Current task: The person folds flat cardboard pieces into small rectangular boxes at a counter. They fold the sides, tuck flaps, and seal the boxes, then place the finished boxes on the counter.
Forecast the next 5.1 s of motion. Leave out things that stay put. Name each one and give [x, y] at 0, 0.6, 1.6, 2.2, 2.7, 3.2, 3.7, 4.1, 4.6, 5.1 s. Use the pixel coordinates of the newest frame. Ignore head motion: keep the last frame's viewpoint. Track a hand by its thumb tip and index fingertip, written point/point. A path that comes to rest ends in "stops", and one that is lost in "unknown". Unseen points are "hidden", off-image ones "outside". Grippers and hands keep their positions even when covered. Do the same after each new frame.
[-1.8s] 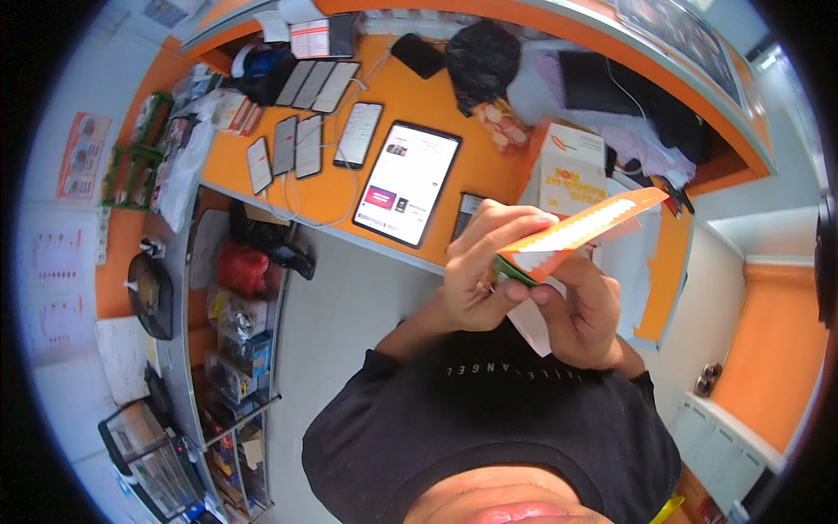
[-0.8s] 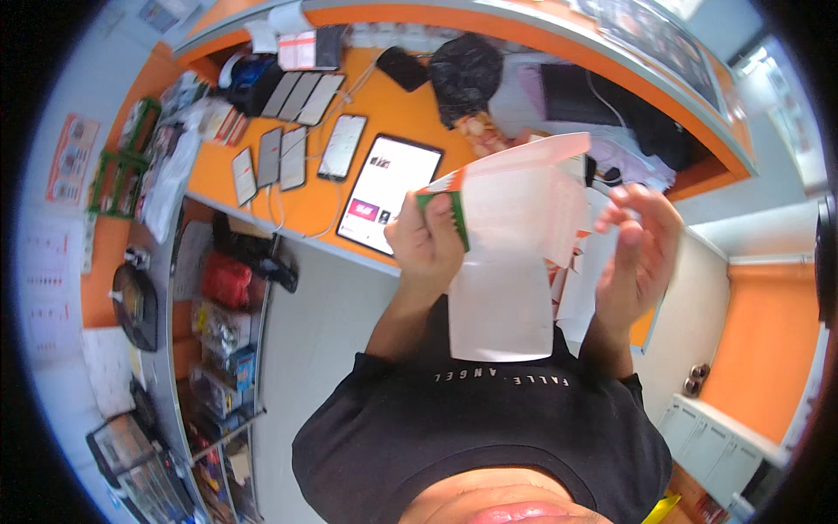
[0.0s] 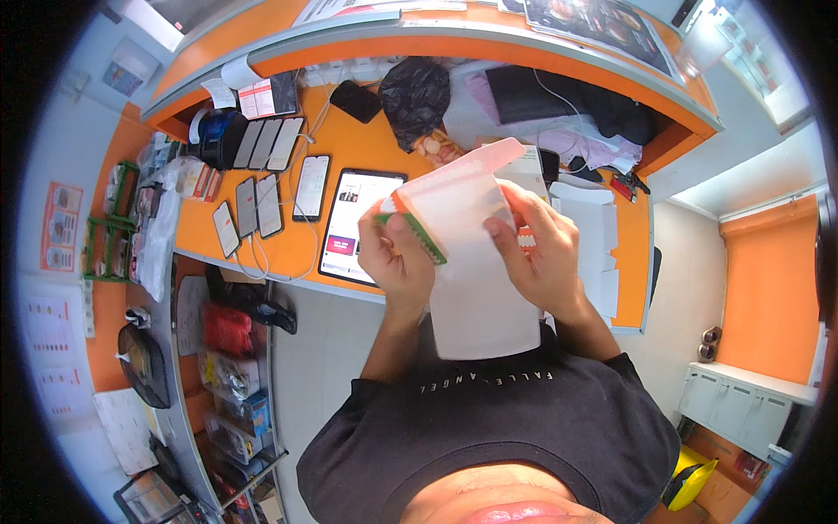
white and orange printed cardboard box: [471, 242] [497, 260] [488, 282] [481, 287] [452, 263] [425, 248] [399, 245] [424, 251] [431, 250] [419, 257]
left hand: [396, 214]/[401, 205] [488, 261]/[464, 216] [460, 275]/[467, 242] [462, 254]/[462, 242] [476, 261]/[426, 243] [440, 249]/[407, 233] [431, 245]/[432, 245] [432, 248]/[430, 234] [432, 250]/[428, 234] [437, 261]/[426, 251]
right hand: [485, 223]/[494, 189] [498, 240]/[494, 209] [495, 273]/[487, 245] [501, 259]/[498, 242] [492, 252]/[498, 231] [469, 266]/[472, 244] [462, 261]/[462, 244] [461, 248]/[455, 231] [454, 255]/[450, 239] [451, 266]/[450, 251]

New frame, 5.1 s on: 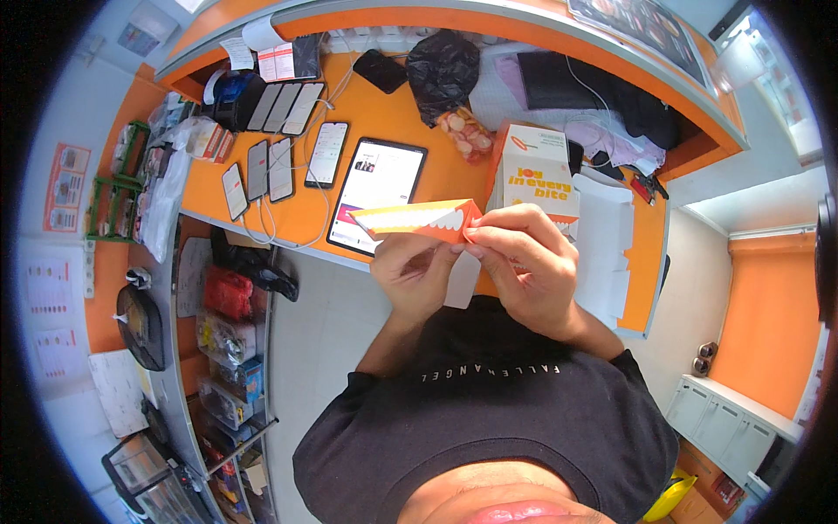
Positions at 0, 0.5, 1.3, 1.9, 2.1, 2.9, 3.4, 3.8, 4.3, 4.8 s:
white and orange printed cardboard box: [439, 233] [376, 216] [545, 156] [563, 156] [590, 164] [645, 211] [651, 172] [544, 172] [525, 201] [523, 205]
left hand: [455, 240]/[446, 228] [442, 265]/[410, 237] [487, 237]/[482, 201] [506, 226]/[514, 217] [523, 236]/[531, 226] [579, 301]/[592, 258] [553, 244]/[559, 205] [527, 283]/[532, 254] [501, 304]/[519, 278] [495, 209]/[487, 202]
right hand: [471, 246]/[473, 231] [454, 278]/[450, 251] [563, 204]/[632, 148] [579, 212]/[643, 164] [597, 219]/[662, 179] [638, 235]/[694, 193] [654, 191]/[692, 156] [533, 177]/[600, 131] [496, 202]/[553, 155] [501, 206]/[552, 165]

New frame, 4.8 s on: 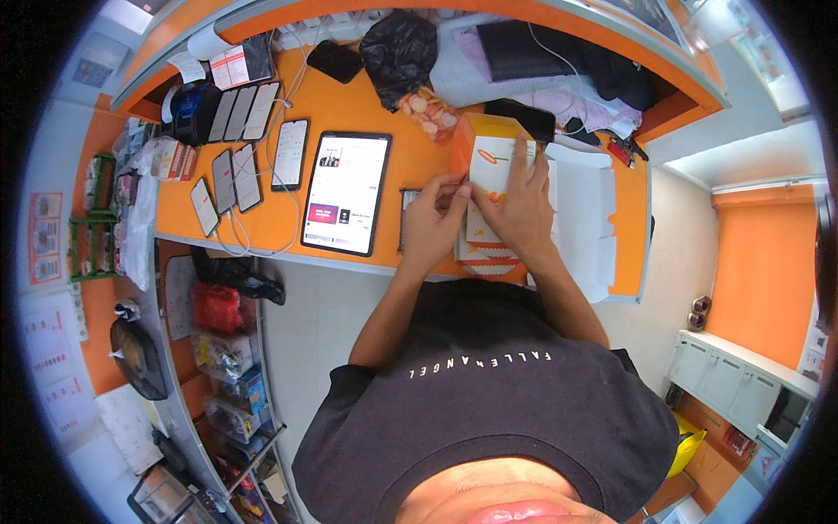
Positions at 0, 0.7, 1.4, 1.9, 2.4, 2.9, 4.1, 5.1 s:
white and orange printed cardboard box: [498, 183] [492, 190] [488, 203] [486, 203] [489, 199] [488, 191] [495, 186] [506, 174]
left hand: [469, 191]/[460, 184] [479, 191]/[461, 209] [475, 210]/[450, 212] [469, 206]/[450, 192] [468, 208]/[451, 192] [465, 204]/[453, 189] [473, 238]/[456, 199] [471, 218]/[465, 199]
right hand: [474, 187]/[524, 138] [489, 202]/[519, 161] [483, 224]/[512, 172] [482, 221]/[513, 179] [475, 235]/[483, 210] [471, 228]/[475, 207] [510, 199]/[506, 188] [562, 256]/[567, 253]

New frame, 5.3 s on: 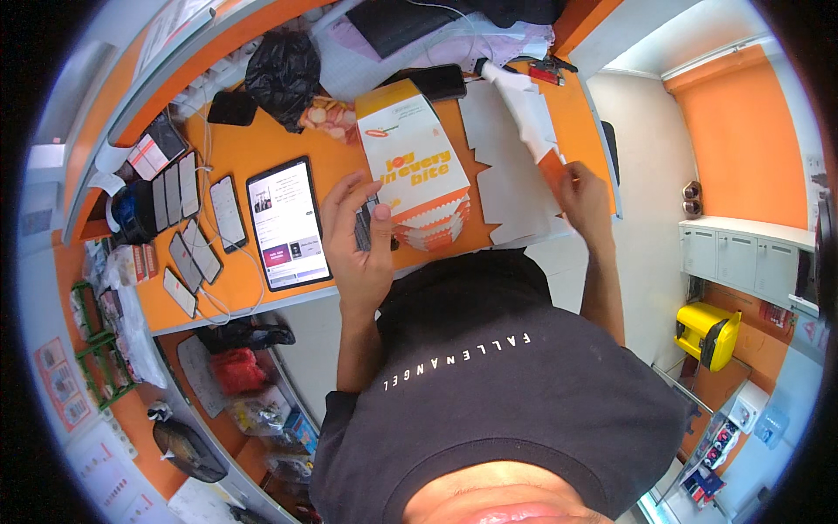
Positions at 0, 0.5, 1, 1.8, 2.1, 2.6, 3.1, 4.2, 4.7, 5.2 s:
printed cardboard box with green and yellow flaps: [530, 131] [562, 97] [621, 121] [563, 99] [629, 105] [574, 178] [544, 156] [558, 149] [438, 199] [290, 262]
left hand: [386, 204]/[376, 187] [509, 202]/[464, 106] [476, 220]/[517, 152] [474, 242]/[519, 175] [493, 149]/[485, 57] [456, 142]/[439, 120] [444, 166]/[429, 149] [495, 168]/[498, 150] [380, 132]/[356, 103] [288, 286]/[305, 174]
right hand: [564, 172]/[563, 172] [584, 179]/[563, 154] [551, 180]/[555, 140] [529, 158]/[567, 110] [562, 150]/[571, 111] [494, 119]/[496, 86] [464, 101]/[473, 67] [484, 125]/[509, 78] [499, 120]/[549, 66] [419, 131]/[427, 122]

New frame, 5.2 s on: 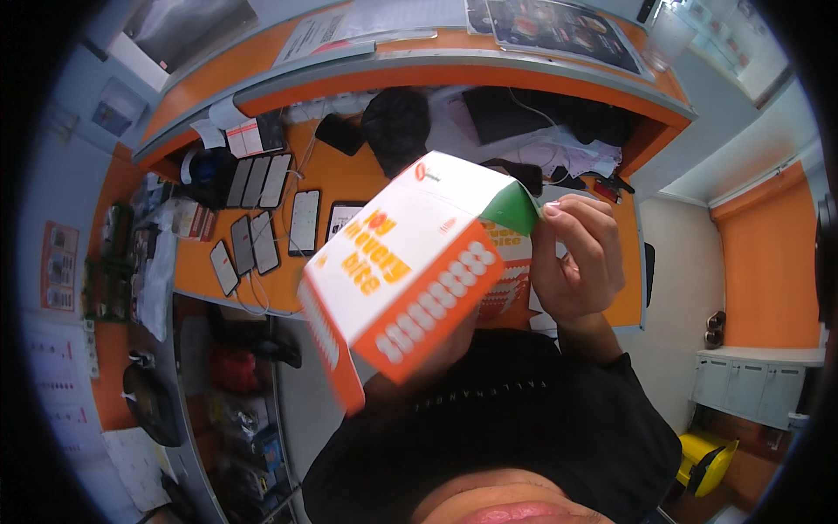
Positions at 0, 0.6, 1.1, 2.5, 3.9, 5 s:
printed cardboard box with green and yellow flaps: [412, 262] [383, 180] [405, 238] [414, 264] [407, 247] [398, 327]
left hand: [407, 276]/[444, 207] [482, 227]/[449, 201] [465, 254]/[462, 229] [430, 252]/[407, 215] [446, 241]/[425, 207] [395, 304]/[393, 259]
right hand: [532, 210]/[547, 204] [512, 263]/[518, 258] [518, 249]/[532, 232] [515, 265]/[521, 252] [501, 266]/[481, 251] [433, 325]/[413, 322]

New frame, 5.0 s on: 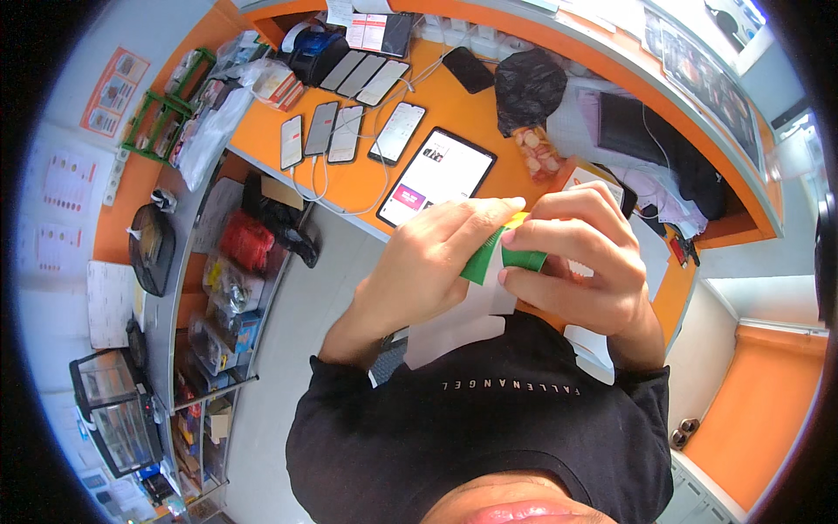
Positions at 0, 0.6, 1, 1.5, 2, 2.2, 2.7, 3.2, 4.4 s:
printed cardboard box with green and yellow flaps: [484, 275] [488, 267] [494, 268] [511, 225] [515, 233] [516, 230] [514, 227] [512, 230] [527, 253]
left hand: [482, 250]/[511, 204] [465, 242]/[502, 196] [479, 238]/[509, 193] [479, 197]/[492, 152] [496, 206]/[494, 145] [487, 203]/[473, 153] [490, 222]/[482, 207] [490, 225]/[482, 210] [474, 208]/[432, 208]
right hand: [521, 288]/[515, 277] [534, 220]/[532, 205] [524, 224]/[530, 212] [536, 208]/[557, 199] [519, 217]/[525, 194] [512, 213]/[517, 185] [495, 233]/[508, 209] [496, 237]/[507, 211] [585, 218]/[624, 194]

